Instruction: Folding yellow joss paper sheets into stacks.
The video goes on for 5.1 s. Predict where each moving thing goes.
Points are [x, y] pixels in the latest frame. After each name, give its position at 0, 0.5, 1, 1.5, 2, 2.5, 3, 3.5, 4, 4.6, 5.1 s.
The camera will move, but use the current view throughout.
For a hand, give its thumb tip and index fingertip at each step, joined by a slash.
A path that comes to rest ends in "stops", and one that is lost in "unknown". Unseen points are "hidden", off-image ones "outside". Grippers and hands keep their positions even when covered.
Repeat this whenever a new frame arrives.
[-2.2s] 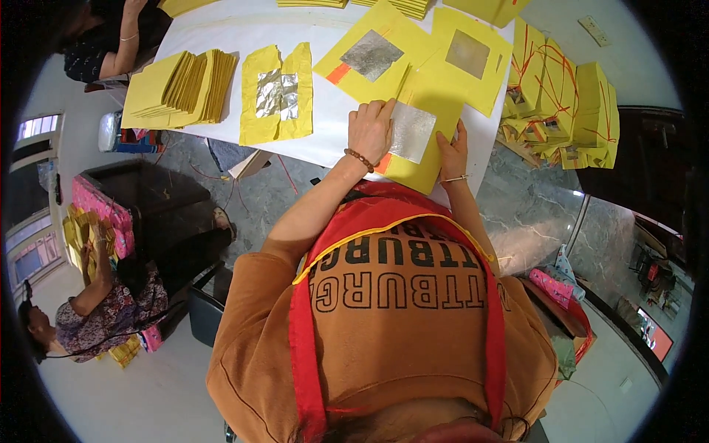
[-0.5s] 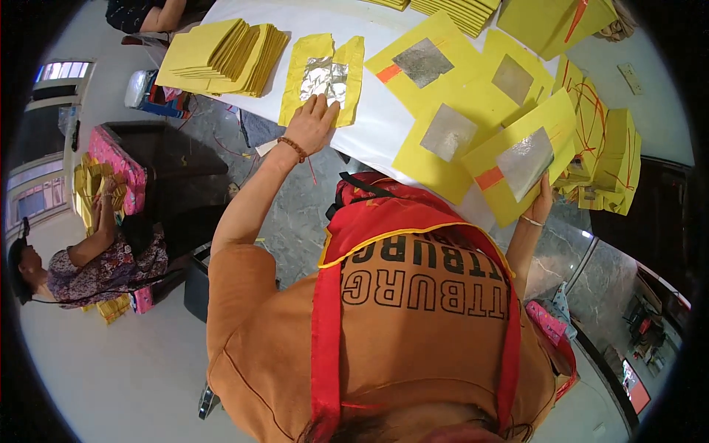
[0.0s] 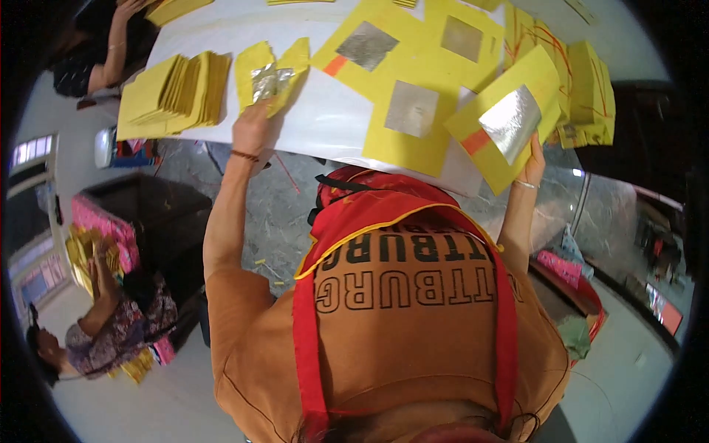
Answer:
stack of yellow joss paper sheets: [507, 121] [518, 141] [513, 143] [494, 132] [461, 109] [414, 106] [413, 111] [411, 114] [412, 115] [409, 117] [424, 108]
crumpled yellow sheet with silver foil: [271, 81] [416, 81] [421, 108] [418, 112] [416, 104] hidden hidden hidden hidden hidden hidden
left hand: [265, 114]/[270, 99] [405, 124]/[424, 108] [415, 148]/[427, 129] [418, 163]/[424, 141] [413, 97]/[415, 84] [389, 107]/[383, 81] [386, 113]/[373, 83] [382, 116]/[373, 86] [382, 117]/[371, 92] [382, 120]/[367, 103] [387, 115]/[394, 95]
right hand: [535, 135]/[529, 119] [542, 159]/[539, 143] [535, 160]/[531, 145] [521, 144]/[513, 129] [498, 108]/[489, 96] [446, 107]/[454, 92] [446, 119]/[454, 104] [448, 120]/[456, 103] [449, 124]/[460, 106] [433, 149]/[443, 129] [463, 123]/[490, 101]

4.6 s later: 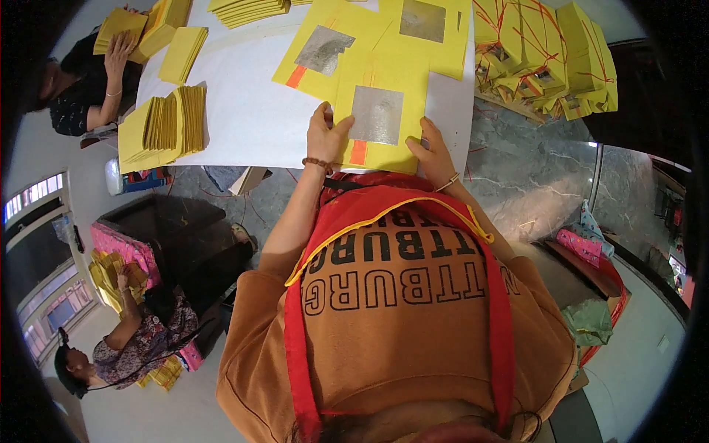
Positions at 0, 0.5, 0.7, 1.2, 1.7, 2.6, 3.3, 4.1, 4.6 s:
stack of yellow joss paper sheets: [380, 113] [385, 102] [404, 110] [394, 126] [384, 117] [384, 108] [359, 101] [382, 105] [391, 112]
left hand: [352, 121]/[336, 106] [348, 117]/[353, 96] [355, 111]/[372, 88] [346, 136]/[346, 107] [341, 113]/[338, 101] [335, 103]/[333, 90] [326, 103]/[328, 87] [347, 96]/[343, 77] [356, 102]/[356, 86]
right hand: [408, 142]/[419, 118] [432, 111]/[458, 81] [447, 102]/[451, 76] [440, 134]/[442, 115] [429, 117]/[427, 107] [429, 110]/[419, 101] [445, 104]/[413, 96] [411, 106]/[410, 84] [421, 106]/[414, 94]

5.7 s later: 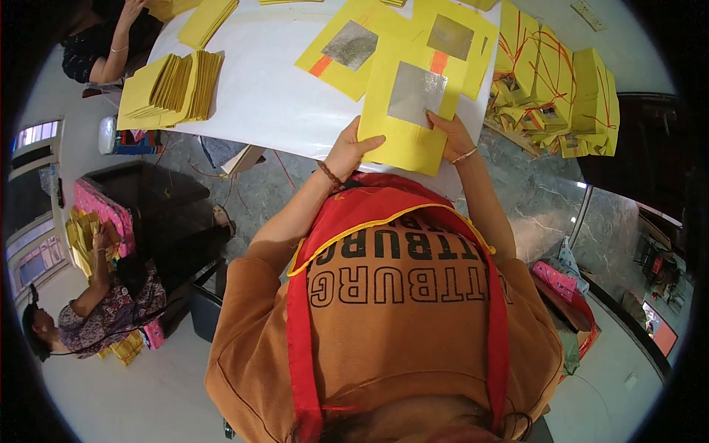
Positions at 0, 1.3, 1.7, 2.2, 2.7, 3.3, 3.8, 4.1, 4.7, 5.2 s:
stack of yellow joss paper sheets: [412, 102] [397, 126] [378, 133] stops
left hand: [383, 134]/[382, 116] [352, 124]/[355, 114] [340, 129]/[331, 102] [392, 141]/[391, 112] [377, 138]/[379, 111] [309, 109]/[310, 100] [309, 108]/[303, 88] [313, 104]/[307, 89] [314, 104]/[319, 97] [314, 105]/[320, 98]
right hand: [429, 115]/[427, 106] [442, 110]/[435, 98] [413, 123]/[414, 110] [411, 125]/[413, 111] [378, 144]/[381, 113] [382, 145]/[383, 114] [397, 126]/[414, 89] [399, 128]/[415, 91] [395, 128]/[395, 101] [388, 132]/[390, 103]

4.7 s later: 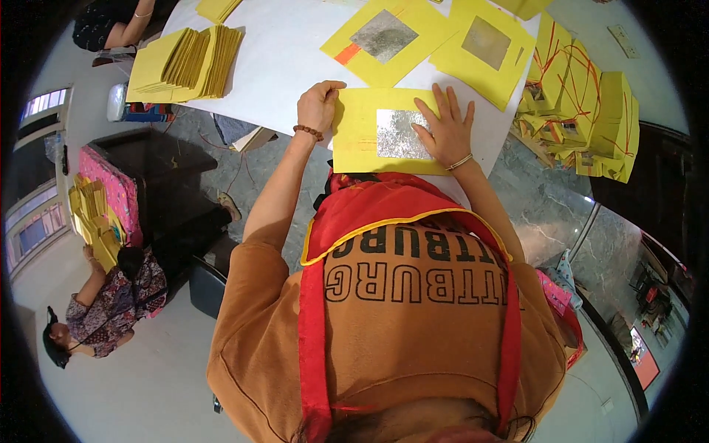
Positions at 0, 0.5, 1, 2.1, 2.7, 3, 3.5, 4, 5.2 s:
stack of yellow joss paper sheets: [392, 132] [395, 132] [393, 131] [394, 132] [398, 132] [399, 131] [399, 131] [399, 128] [416, 140]
left hand: [336, 93]/[341, 86] [336, 93]/[343, 87] [338, 91]/[342, 79] [340, 133]/[335, 109] [380, 120]/[378, 91] [384, 119]/[380, 91] [382, 119]/[380, 90] [367, 114]/[359, 86] [379, 155]/[395, 144]
right hand: [417, 127]/[421, 100] [410, 130]/[415, 100] [410, 130]/[414, 98] [409, 129]/[413, 99] [435, 94]/[431, 78] [426, 80]/[421, 73] [403, 104]/[414, 92] [408, 108]/[405, 94] [458, 144]/[456, 137]

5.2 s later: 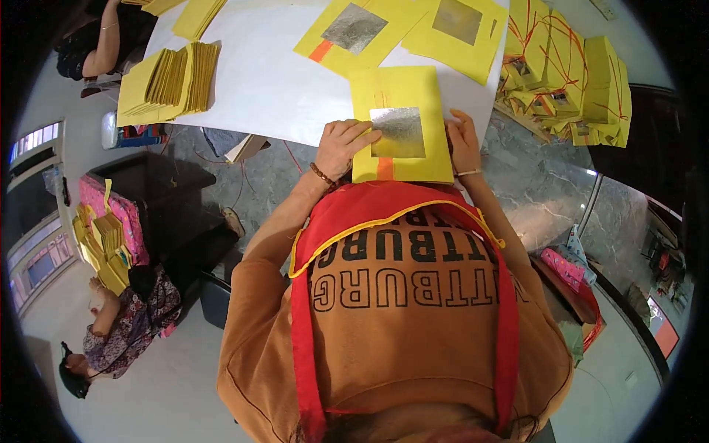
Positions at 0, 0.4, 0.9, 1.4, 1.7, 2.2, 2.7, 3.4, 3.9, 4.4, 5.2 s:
stack of yellow joss paper sheets: [399, 126] [398, 116] [398, 100] [396, 101] [396, 101] [398, 100] [396, 99] [398, 102] [395, 98] stops
left hand: [364, 146]/[378, 133] [367, 142]/[375, 129] [368, 112]/[360, 109] [361, 98]/[353, 108] [360, 99]/[348, 96] [418, 116]/[420, 89] [391, 99]/[399, 86] [393, 128]/[388, 90] [391, 127]/[394, 94] [390, 115]/[393, 103] [382, 95]/[392, 78]
right hand: [442, 124]/[439, 118] [430, 145]/[423, 131] [428, 119]/[436, 101] [428, 116]/[433, 100] [427, 117]/[433, 101] [428, 115]/[433, 99] [393, 120]/[404, 88] [400, 121]/[403, 92] [401, 137]/[404, 104] [427, 118]/[431, 100] [421, 108]/[430, 90]

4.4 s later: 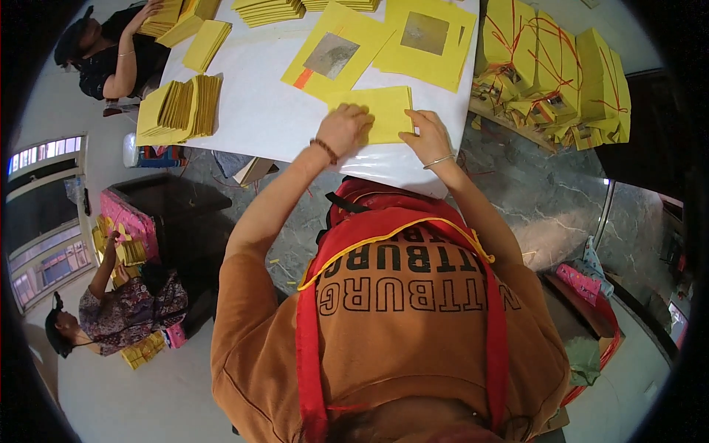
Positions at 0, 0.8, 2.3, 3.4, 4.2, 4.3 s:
stack of yellow joss paper sheets: [371, 115] [366, 113] [271, 100] [266, 76] [277, 68] [280, 73]
left hand: [368, 132]/[371, 120] [356, 113]/[363, 96] [247, 107]/[249, 84] [240, 74]/[238, 53] [259, 71]/[261, 63] [262, 71]/[265, 63]
right hand: [405, 132]/[407, 114] [394, 122]/[402, 104] [293, 110]/[291, 100] [285, 81]/[289, 72] [294, 74]/[298, 67] [295, 76]/[301, 68]

